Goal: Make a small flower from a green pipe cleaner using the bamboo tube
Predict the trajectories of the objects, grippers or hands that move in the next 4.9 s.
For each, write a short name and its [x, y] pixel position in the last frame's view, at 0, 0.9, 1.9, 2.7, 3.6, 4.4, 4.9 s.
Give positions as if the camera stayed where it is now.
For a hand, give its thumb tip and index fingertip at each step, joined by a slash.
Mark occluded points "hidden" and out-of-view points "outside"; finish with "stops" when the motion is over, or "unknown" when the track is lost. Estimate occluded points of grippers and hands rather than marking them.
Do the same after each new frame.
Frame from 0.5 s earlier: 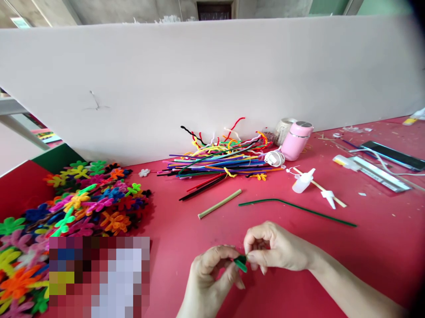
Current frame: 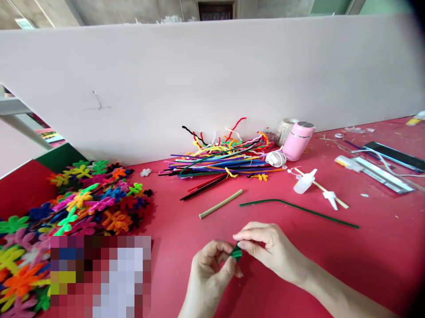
small folded green pipe cleaner: [236, 253] [235, 248] [233, 246] [232, 246] [231, 246] [232, 248] [229, 246]
left hand: [239, 258]/[234, 257] [237, 258]/[235, 256] [237, 254]/[232, 251] [235, 254]/[233, 251] [234, 255]/[231, 253] [235, 255]/[234, 254] [229, 253]/[230, 253]
right hand: [242, 244]/[232, 243] [246, 253]/[228, 237] [242, 251]/[226, 236] [239, 250]/[232, 234] [240, 251]/[229, 239] [242, 249]/[229, 243] [242, 244]/[234, 240]

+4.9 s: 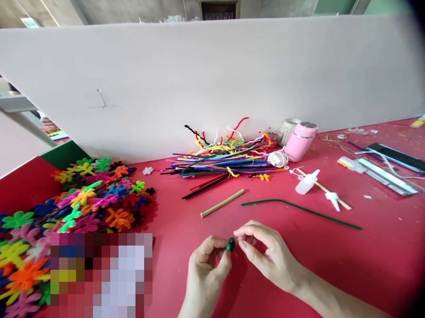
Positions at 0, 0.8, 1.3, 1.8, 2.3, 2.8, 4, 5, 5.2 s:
small folded green pipe cleaner: [230, 245] [233, 252] [230, 250] [225, 245] [221, 249] [230, 251] [231, 246] [239, 252] [242, 254]
left hand: [231, 252]/[232, 252] [237, 256]/[233, 258] [232, 251]/[229, 253] [228, 247]/[228, 249] [226, 253]/[226, 248] [231, 256]/[228, 248] [228, 255]/[235, 250] [235, 269]/[244, 264] [237, 270]/[247, 266]
right hand: [244, 243]/[236, 239] [243, 256]/[245, 260] [239, 248]/[238, 256] [244, 251]/[233, 255] [250, 271]/[232, 267] [242, 259]/[239, 253] [242, 257]/[240, 253] [241, 248]/[248, 254] [242, 252]/[248, 256]

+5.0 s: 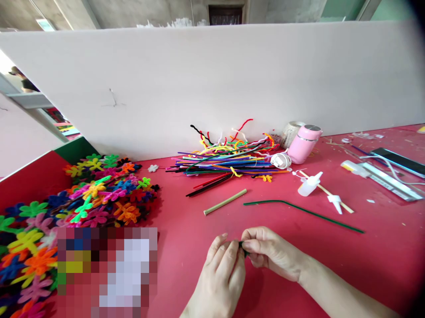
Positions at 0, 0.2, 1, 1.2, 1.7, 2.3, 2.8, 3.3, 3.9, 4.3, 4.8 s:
small folded green pipe cleaner: [242, 247] [245, 250] [240, 246] [239, 247] [232, 243] [235, 247] [235, 245] [238, 249] [240, 248] [237, 245] [240, 246]
left hand: [237, 263]/[246, 260] [239, 264]/[248, 261] [237, 259]/[245, 270] [236, 260]/[244, 272] [226, 251]/[235, 251] [239, 251]/[235, 255] [239, 254]/[234, 255] [239, 254]/[238, 258] [241, 251]/[241, 257] [238, 248]/[238, 252] [242, 253]/[241, 257]
right hand: [244, 244]/[249, 250] [245, 248]/[250, 252] [246, 247]/[245, 251] [247, 246]/[243, 251] [245, 243]/[237, 240] [242, 242]/[238, 247] [243, 249]/[243, 257] [244, 241]/[244, 249] [243, 243]/[247, 254] [242, 239]/[244, 248] [247, 239]/[246, 246]

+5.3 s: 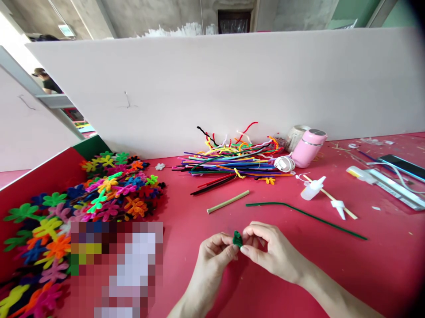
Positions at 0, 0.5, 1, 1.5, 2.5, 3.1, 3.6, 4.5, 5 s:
small folded green pipe cleaner: [237, 239] [238, 239] [239, 242] [243, 247] [244, 244] [243, 242] stops
left hand: [238, 247]/[238, 249] [240, 247]/[240, 251] [239, 248]/[241, 250] [243, 252]/[245, 252] [242, 252]/[250, 252] [232, 254]/[246, 245] [237, 251]/[244, 248] [242, 246]/[243, 247] [239, 249]/[240, 250]
right hand: [245, 248]/[245, 250] [247, 245]/[248, 250] [244, 240]/[244, 246] [247, 241]/[250, 250] [248, 239]/[249, 245] [249, 244]/[247, 243] [249, 242]/[246, 242] [251, 233]/[247, 227] [246, 244]/[245, 249]

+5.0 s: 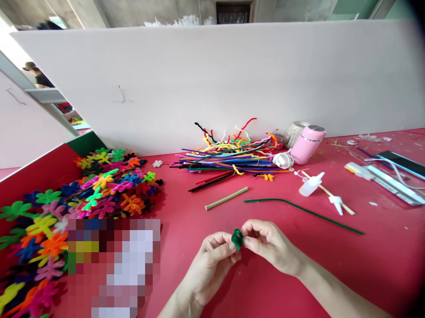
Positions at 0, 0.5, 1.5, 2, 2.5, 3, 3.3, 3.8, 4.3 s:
small folded green pipe cleaner: [237, 238] [238, 251] [241, 248] [242, 246] [237, 237] stops
left hand: [237, 245]/[237, 246] [238, 258]/[242, 260] [243, 250]/[246, 262] [238, 249]/[245, 254] [230, 247]/[239, 244] [230, 246]/[237, 245] [232, 249]/[241, 245] [233, 252]/[240, 249] [231, 248]/[240, 247]
right hand: [244, 240]/[243, 245] [245, 250]/[244, 258] [243, 239]/[244, 247] [243, 238]/[241, 244] [244, 236]/[245, 240] [243, 241]/[248, 247] [243, 241]/[249, 244] [242, 236]/[246, 244] [243, 234]/[246, 244]

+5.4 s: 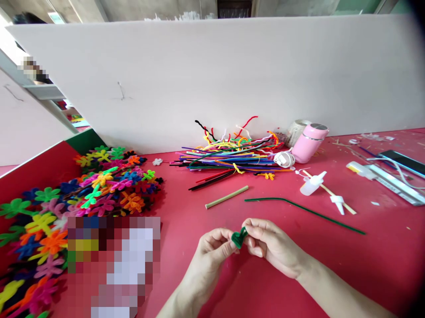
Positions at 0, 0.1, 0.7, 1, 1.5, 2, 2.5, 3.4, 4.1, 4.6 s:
right hand: [247, 226]/[250, 237] [247, 227]/[251, 238] [246, 225]/[251, 238] [245, 226]/[250, 239] [246, 227]/[251, 239] [246, 231]/[243, 233] [250, 231]/[250, 236] [248, 232]/[246, 239] [243, 239]/[234, 228] [245, 238]/[233, 229]

